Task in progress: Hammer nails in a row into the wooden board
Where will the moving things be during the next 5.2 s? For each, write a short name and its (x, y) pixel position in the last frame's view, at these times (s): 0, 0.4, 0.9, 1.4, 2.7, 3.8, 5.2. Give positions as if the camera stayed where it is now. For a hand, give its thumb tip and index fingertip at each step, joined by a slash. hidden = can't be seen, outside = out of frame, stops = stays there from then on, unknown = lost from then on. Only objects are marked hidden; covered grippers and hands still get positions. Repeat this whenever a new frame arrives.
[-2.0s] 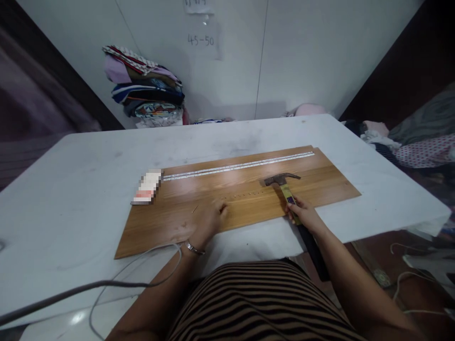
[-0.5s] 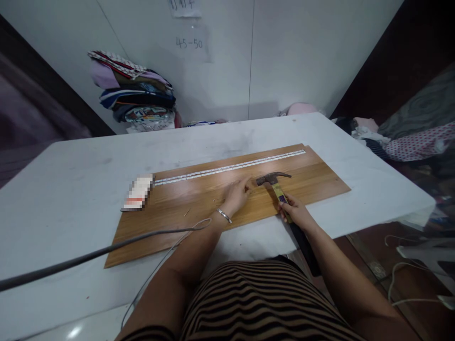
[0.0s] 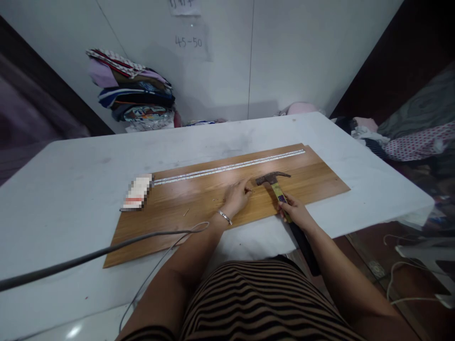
claw hammer with yellow and black handle: (280, 196) (280, 196) (280, 196) (275, 200) (270, 202) stops
left hand: (249, 193)/(251, 178) (239, 185)/(238, 177) (230, 194)/(232, 190) (220, 208)/(225, 205) (222, 214)/(225, 214) stops
right hand: (278, 203)/(278, 200) (277, 204)/(278, 201) (276, 204)/(276, 201) (276, 210)/(274, 196) (275, 213)/(268, 198) stops

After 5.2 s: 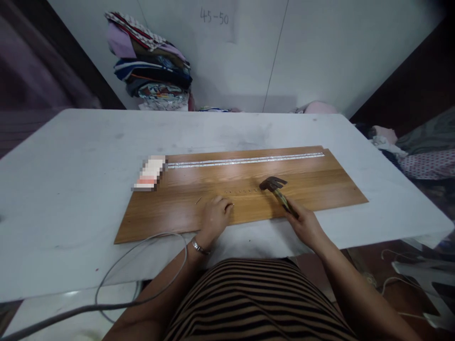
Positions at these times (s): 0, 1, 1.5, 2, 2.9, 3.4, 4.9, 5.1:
claw hammer with yellow and black handle: (283, 200) (290, 201) (294, 201) (299, 199) (300, 199) (291, 201) stops
left hand: (230, 206)/(232, 207) (233, 207)/(231, 212) (232, 203)/(233, 205) (261, 183)/(261, 184) (261, 187)/(262, 189) (263, 189)/(263, 189) stops
right hand: (287, 213)/(281, 196) (292, 213)/(288, 197) (296, 214)/(293, 198) (297, 208)/(294, 195) (297, 207)/(295, 195) (293, 213)/(289, 197) stops

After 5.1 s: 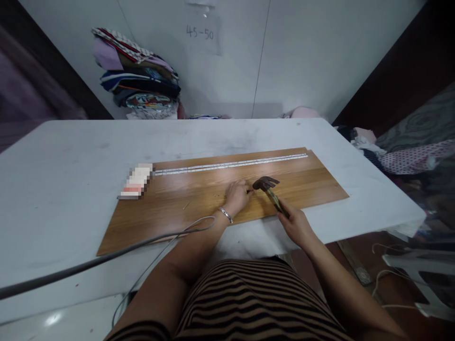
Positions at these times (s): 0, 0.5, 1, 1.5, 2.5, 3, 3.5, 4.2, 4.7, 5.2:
left hand: (253, 192)/(253, 192) (252, 192)/(253, 192) (252, 192)/(253, 192) (252, 193)/(253, 192) (217, 210)/(219, 208) stops

